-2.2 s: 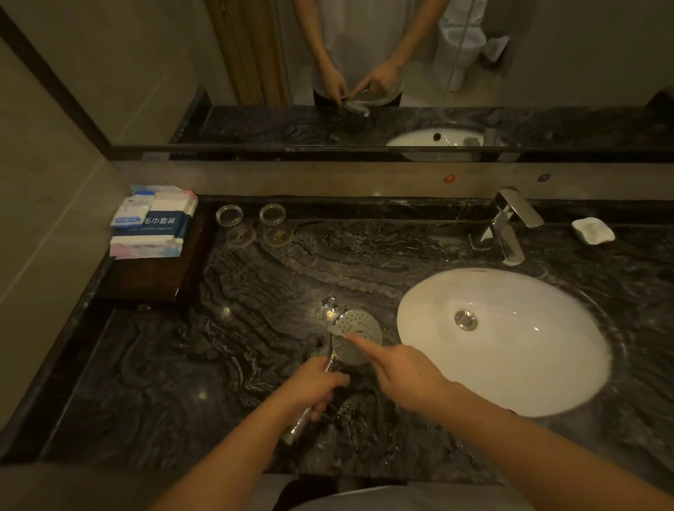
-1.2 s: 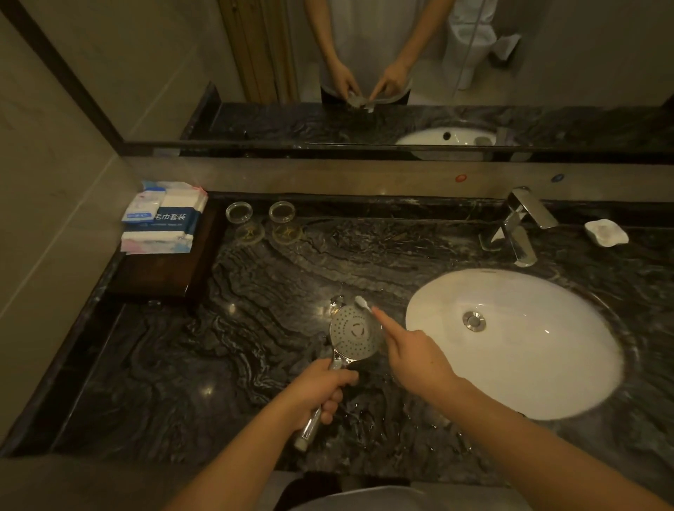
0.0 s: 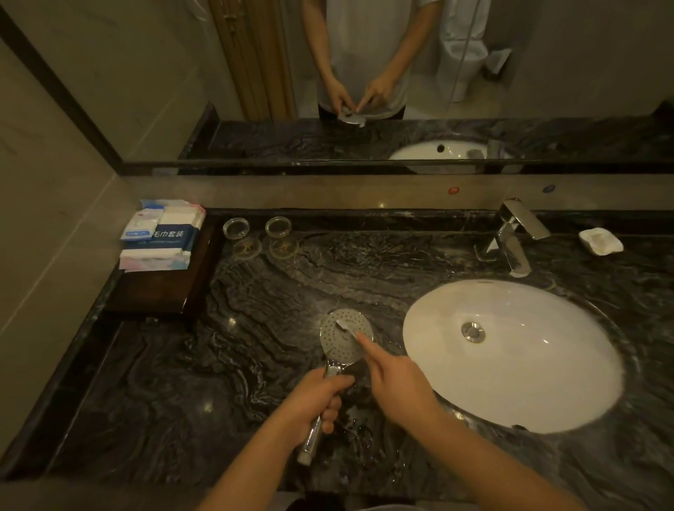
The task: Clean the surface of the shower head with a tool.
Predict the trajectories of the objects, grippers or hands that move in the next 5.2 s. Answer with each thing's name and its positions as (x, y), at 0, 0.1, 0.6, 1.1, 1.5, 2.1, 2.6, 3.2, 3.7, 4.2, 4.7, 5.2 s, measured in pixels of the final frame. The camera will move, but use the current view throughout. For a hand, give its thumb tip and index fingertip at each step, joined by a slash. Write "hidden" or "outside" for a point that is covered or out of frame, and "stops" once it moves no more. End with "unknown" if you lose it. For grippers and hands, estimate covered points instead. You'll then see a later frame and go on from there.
chrome handheld shower head: (343, 345) (343, 343) (334, 338) (334, 335) (329, 336) (325, 338) (325, 341) (328, 341) (333, 339) (338, 344) (341, 347) (337, 350)
gray toothbrush: (351, 332) (356, 325) (337, 356) (343, 348) (348, 345) (352, 343) (337, 354) (355, 327) (364, 317) (356, 327) (342, 349) (359, 317)
left hand: (353, 380)/(347, 382) (354, 379)/(346, 381) (351, 380)/(346, 379) (341, 388)/(336, 378) (341, 386)/(333, 376) (342, 385)/(328, 381) (335, 395)/(324, 384) (336, 394)/(328, 384) (341, 392)/(332, 382) (344, 391)/(337, 384) (347, 395)/(343, 386) (342, 400)/(335, 393)
right hand: (368, 356)/(357, 323) (370, 351)/(362, 317) (358, 384)/(342, 349) (363, 376)/(348, 343) (369, 376)/(357, 336) (370, 379)/(359, 338) (360, 385)/(345, 343) (376, 358)/(366, 319) (379, 347)/(370, 310) (373, 358)/(363, 319) (368, 377)/(348, 337) (378, 345)/(364, 308)

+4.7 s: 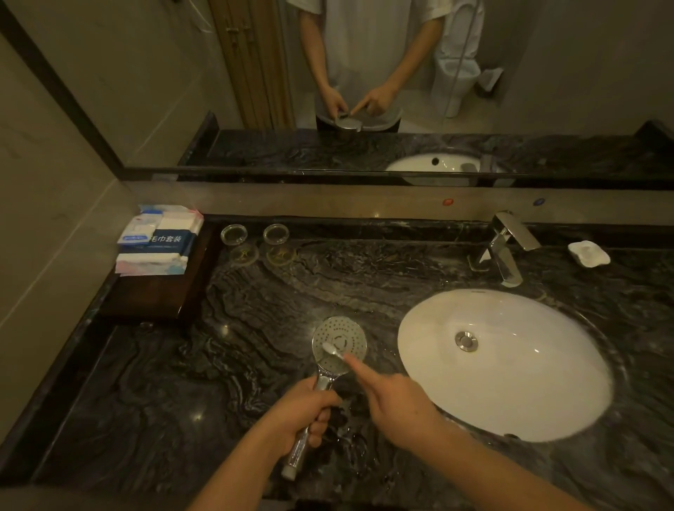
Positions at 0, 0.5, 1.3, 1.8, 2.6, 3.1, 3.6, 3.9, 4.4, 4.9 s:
chrome handheld shower head: (337, 353) (334, 356) (332, 351) (339, 359) (343, 353) (344, 348) (339, 350) (333, 344) stops
gray toothbrush: (339, 355) (356, 323) (354, 337) (341, 354) (355, 326) (357, 328) (360, 336) (338, 358) (357, 334) (337, 353)
left hand: (342, 401)/(339, 392) (337, 407)/(331, 399) (347, 402)/(334, 394) (332, 406)/(335, 399) (344, 403)/(342, 394) (346, 398)/(342, 388) (341, 399)/(335, 388) (343, 393)/(337, 385) (346, 381)/(326, 383) (309, 372)/(311, 362)
right hand: (364, 383)/(345, 343) (374, 351)/(361, 314) (373, 368)/(358, 323) (367, 381)/(344, 339) (378, 358)/(364, 318) (378, 361)/(363, 318) (378, 365)/(368, 324) (358, 392)/(345, 347) (370, 369)/(364, 326) (355, 368)/(336, 344)

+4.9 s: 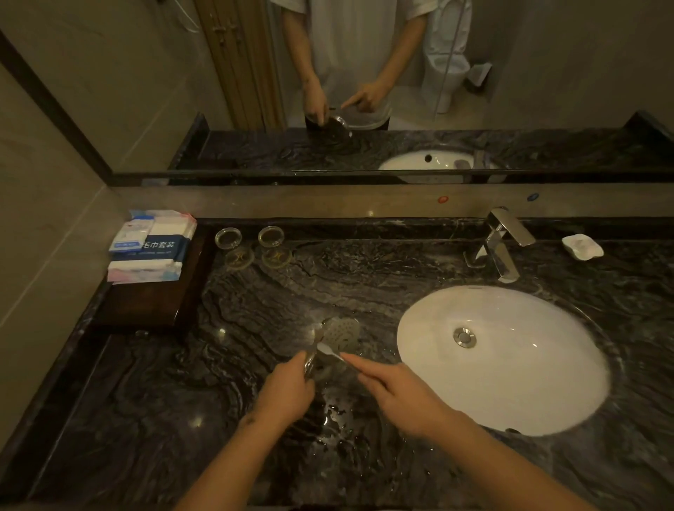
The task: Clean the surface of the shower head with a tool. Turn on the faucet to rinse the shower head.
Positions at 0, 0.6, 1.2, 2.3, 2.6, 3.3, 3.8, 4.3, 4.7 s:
chrome handheld shower head: (334, 343) (346, 356) (354, 351) (340, 370) (340, 370) (288, 348) (247, 377) (282, 364) (417, 375)
gray toothbrush: (338, 356) (344, 366) (358, 358) (347, 373) (346, 373) (359, 361) (307, 360) (308, 370) (309, 377)
left hand: (309, 376)/(311, 365) (314, 389)/(322, 381) (319, 394)/(330, 385) (315, 420)/(320, 409) (314, 422)/(324, 410) (298, 402)/(288, 393) (259, 430)/(248, 422) (285, 422)/(278, 410) (415, 437)/(408, 422)
right hand: (357, 371)/(336, 348) (366, 371)/(339, 359) (380, 363)/(356, 349) (369, 371)/(346, 356) (366, 372)/(343, 357) (363, 364)/(359, 365) (306, 372)/(314, 383) (326, 368)/(343, 360) (478, 397)/(490, 382)

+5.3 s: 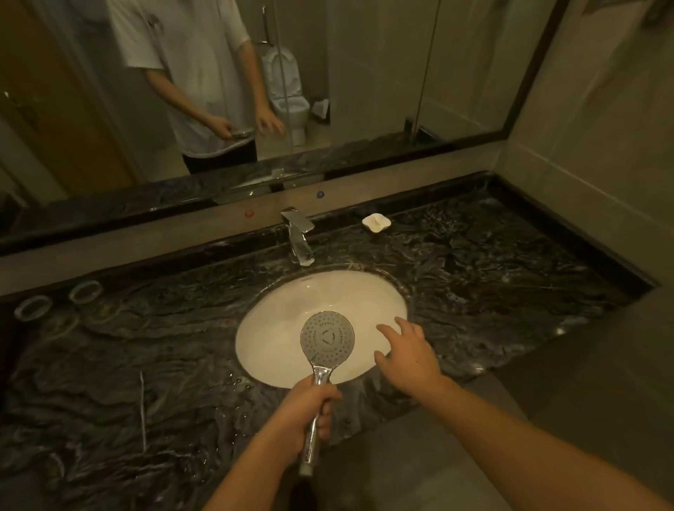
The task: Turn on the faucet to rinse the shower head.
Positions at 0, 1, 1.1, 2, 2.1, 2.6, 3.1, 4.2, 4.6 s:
chrome handheld shower head: (326, 347) (306, 303) (308, 300) (315, 286) (314, 286) (313, 284) (313, 284) (283, 268) (264, 270)
left hand: (340, 400)/(329, 393) (325, 329)/(320, 329) (327, 325)/(322, 325) (334, 304)/(329, 305) (334, 303)/(328, 304) (333, 303)/(326, 303) (334, 302)/(326, 303) (313, 273)/(309, 274) (289, 256)/(291, 264)
right hand: (375, 350)/(379, 323) (331, 248)/(330, 231) (321, 235)/(319, 220) (293, 236)/(279, 206) (295, 234)/(280, 207) (299, 236)/(276, 207) (296, 226)/(275, 207) stops

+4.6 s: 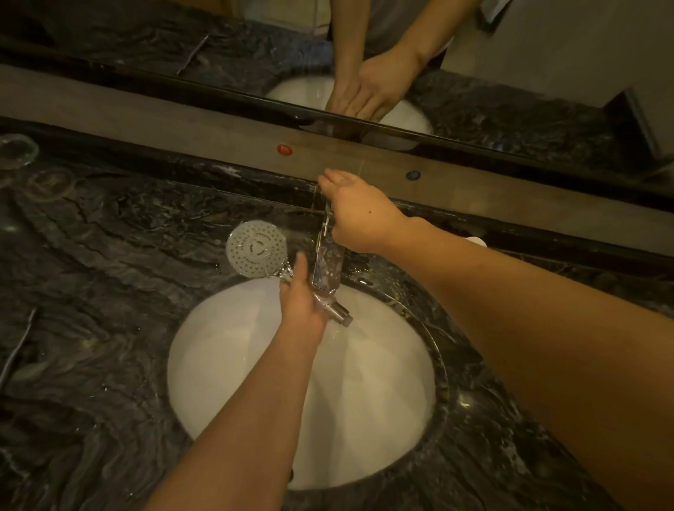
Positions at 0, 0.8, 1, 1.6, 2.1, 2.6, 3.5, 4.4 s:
chrome handheld shower head: (262, 254) (267, 301) (272, 320) (315, 309) (325, 295) (285, 287) (261, 270) (317, 309)
left hand: (309, 253)/(308, 260) (310, 323)/(301, 341) (316, 338)/(313, 355) (340, 340)/(324, 348) (337, 330)/(331, 333) (331, 294)/(329, 293) (297, 271)/(285, 291) (331, 330)/(330, 336)

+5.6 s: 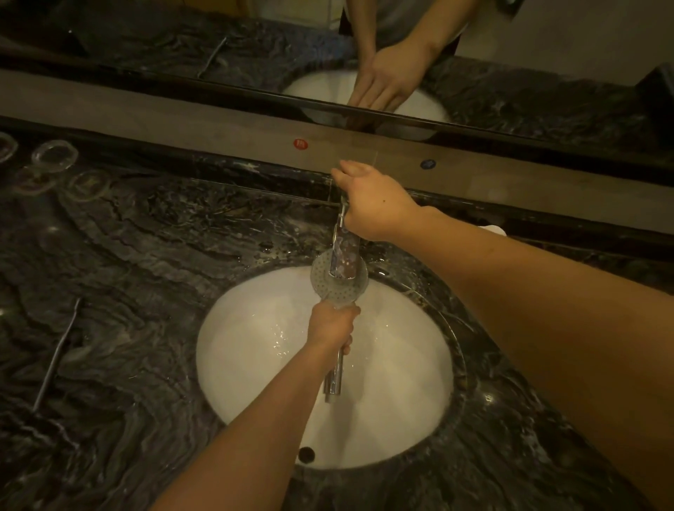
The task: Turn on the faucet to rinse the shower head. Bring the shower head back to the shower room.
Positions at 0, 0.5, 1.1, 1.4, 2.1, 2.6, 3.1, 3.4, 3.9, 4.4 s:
chrome handheld shower head: (338, 286) (335, 286) (331, 286) (312, 269) (272, 241) (270, 288) (201, 352) outside hidden hidden
chrome faucet lever: (344, 202) (345, 202) (345, 205) (345, 205) (346, 206) (335, 219) (360, 205) (360, 205) hidden hidden
right hand: (347, 211)/(335, 162) (348, 208)/(336, 161) (347, 212)/(335, 163) (348, 210)/(336, 160) (349, 213)/(336, 160) (332, 234)/(338, 178) (276, 373)/(266, 327) (239, 499)/(218, 447) outside unknown

